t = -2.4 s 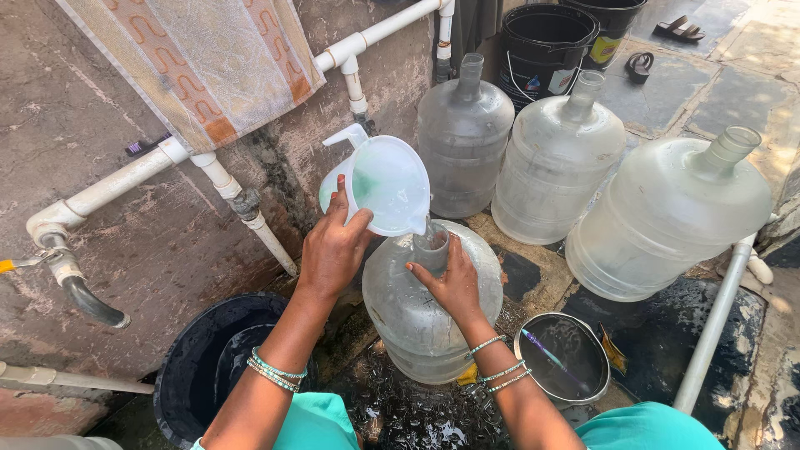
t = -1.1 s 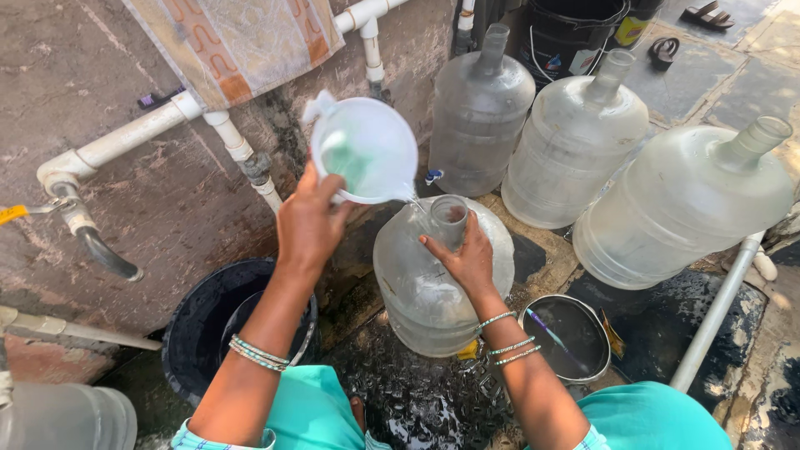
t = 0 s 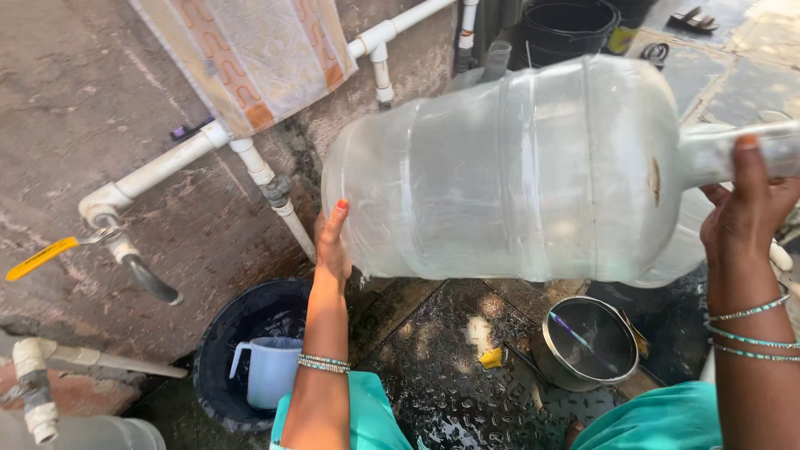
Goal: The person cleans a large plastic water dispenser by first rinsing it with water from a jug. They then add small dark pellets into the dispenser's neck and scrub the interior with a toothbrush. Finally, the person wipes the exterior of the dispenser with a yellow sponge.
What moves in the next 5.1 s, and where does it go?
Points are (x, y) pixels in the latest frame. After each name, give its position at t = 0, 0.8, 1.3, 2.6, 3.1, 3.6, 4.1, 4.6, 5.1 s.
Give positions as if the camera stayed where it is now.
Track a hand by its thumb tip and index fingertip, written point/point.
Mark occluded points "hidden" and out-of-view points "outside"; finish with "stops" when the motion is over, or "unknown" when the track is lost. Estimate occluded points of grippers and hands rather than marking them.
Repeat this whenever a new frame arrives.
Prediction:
large clear plastic water bottle: (512, 172) (504, 191) (486, 229) (478, 224) (521, 169) (471, 292) (507, 161) (479, 300) (590, 99)
left hand: (340, 197)/(348, 186) (372, 208)/(353, 175) (386, 210)/(369, 207) (391, 204)/(360, 207) (332, 215)/(338, 197) (396, 241)/(364, 245) (333, 230)/(320, 200) (398, 242)/(371, 261) (453, 16)/outside
right hand: (737, 142)/(757, 129) (696, 227)/(664, 225) (678, 229)/(653, 236) (648, 242)/(630, 253) (737, 210)/(710, 200) (622, 272)/(613, 311) (726, 208)/(690, 197) (621, 269)/(617, 293) (578, 233)/(583, 218)

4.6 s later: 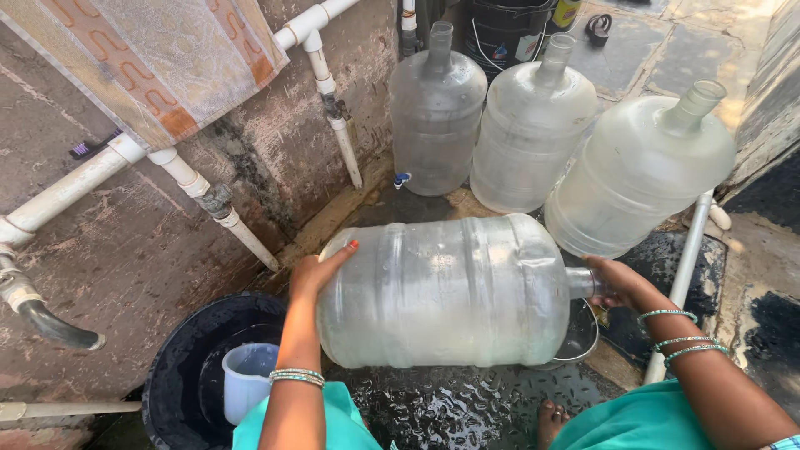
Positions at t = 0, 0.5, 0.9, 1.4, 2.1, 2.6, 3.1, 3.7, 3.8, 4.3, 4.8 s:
large clear plastic water bottle: (444, 292) (529, 83) (615, 99) (626, 92) (692, 70) (728, 94) (632, 135) (476, 81) (483, 102) (444, 83) (453, 65)
left hand: (355, 242)/(330, 264) (363, 2)/outside (481, 240)/(505, 223) (524, 223)/(543, 212) (550, 213)/(563, 212) (559, 234)/(576, 230) (556, 333)/(550, 314) (473, 219)/(500, 221) (438, 216)/(465, 216) (414, 224)/(435, 221) (401, 219)/(425, 215)
right hand: (578, 247)/(576, 269) (533, 217)/(537, 200) (490, 241)/(497, 210) (536, 213)/(560, 205) (572, 199)/(593, 193) (584, 199)/(607, 189) (567, 221)/(574, 212) (485, 217)/(490, 205) (450, 237)/(455, 223) (417, 238)/(425, 218) (402, 236)/(413, 212)

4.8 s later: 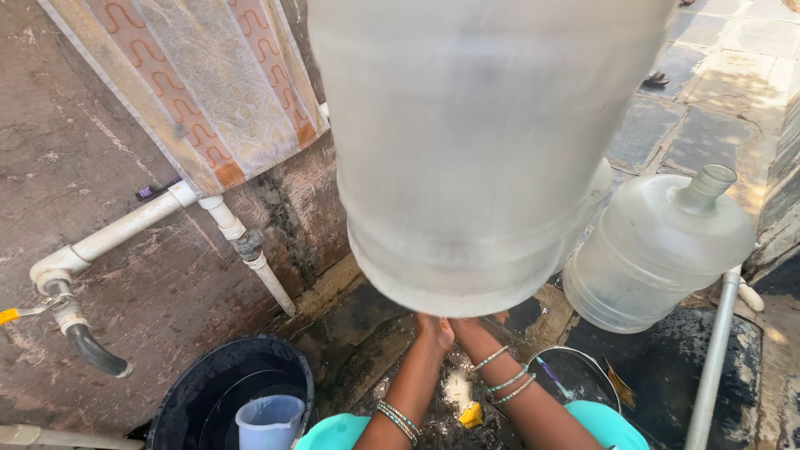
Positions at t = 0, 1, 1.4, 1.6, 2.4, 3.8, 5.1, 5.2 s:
large clear plastic water bottle: (475, 138) (344, 157) (362, 173) (600, 180) (462, 175) (550, 186) (545, 177) (484, 158)
left hand: (418, 274)/(442, 273) (308, 258)/(330, 242) (333, 255)/(348, 235) (378, 265)/(392, 221) (371, 251)/(359, 232) (491, 429)/(481, 379) (435, 287)/(465, 287) (433, 286)/(463, 287)
right hand: (418, 291)/(431, 269) (468, 283)/(486, 253) (470, 302)/(494, 266) (482, 302)/(506, 274) (476, 294)/(498, 269) (505, 271)/(516, 253) (471, 317)/(480, 293) (465, 296)/(474, 272)

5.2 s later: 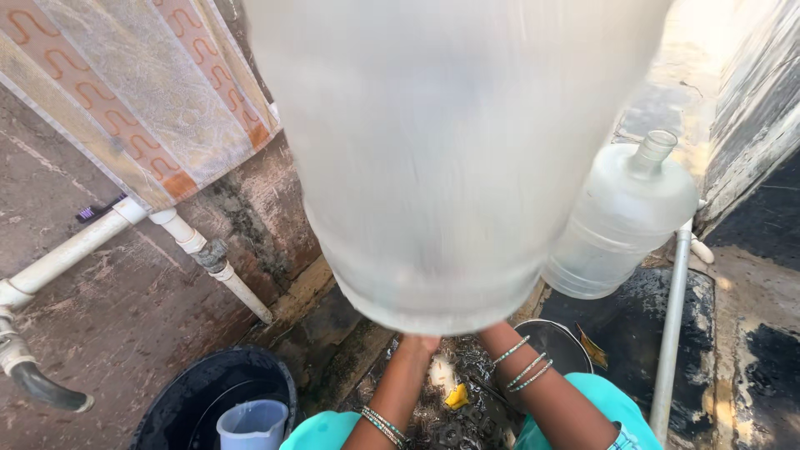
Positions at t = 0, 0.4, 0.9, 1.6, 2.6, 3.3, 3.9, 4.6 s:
large clear plastic water bottle: (444, 144) (428, 140) (506, 132) (409, 158) (424, 161) (287, 193) (569, 175) (264, 231)
left hand: (407, 276)/(437, 273) (403, 288)/(429, 283) (353, 270)/(373, 257) (343, 265)/(346, 237) (331, 252)/(353, 221) (277, 274)/(304, 244) (357, 280)/(369, 235) (278, 286)/(321, 255)
right hand: (438, 283)/(446, 258) (418, 285)/(427, 256) (449, 271)/(463, 241) (453, 290)/(473, 254) (441, 279)/(463, 245) (408, 309)/(421, 268) (459, 268)/(473, 243) (418, 298)/(427, 264)

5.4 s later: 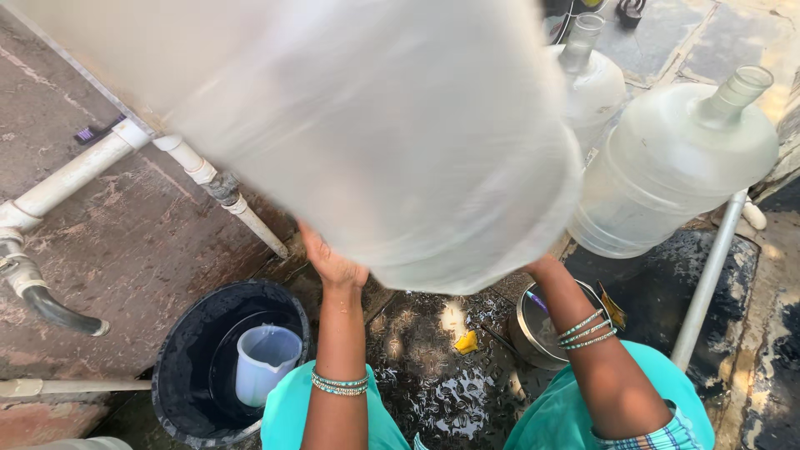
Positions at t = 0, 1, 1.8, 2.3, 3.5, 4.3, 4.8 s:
large clear plastic water bottle: (362, 125) (465, 133) (643, 113) (349, 134) (316, 129) (490, 241) (492, 190)
left hand: (299, 213)/(332, 175) (313, 208)/(347, 172) (314, 213)/(362, 161) (279, 244)/(328, 177) (243, 224)/(280, 175) (437, 211)/(431, 189) (489, 202)/(445, 168)
right hand: (472, 235)/(484, 192) (515, 225)/(517, 198) (520, 204)/(520, 179) (470, 242)/(480, 203) (456, 260)/(466, 222) (488, 220)/(458, 240) (552, 213)/(534, 238)

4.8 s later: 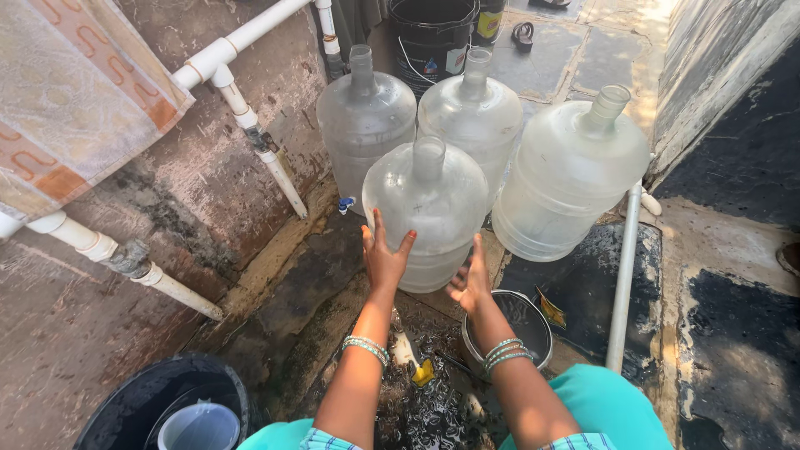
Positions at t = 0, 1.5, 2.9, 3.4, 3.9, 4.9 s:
large clear plastic water bottle: (425, 215) (455, 183) stops
large clear plastic water bottle: hidden hidden hidden hidden outside (353, 316)
left hand: (419, 230)/(373, 202) (432, 180)/(418, 181) unknown
right hand: (479, 231)/(470, 255) (506, 173)/(481, 203) unknown

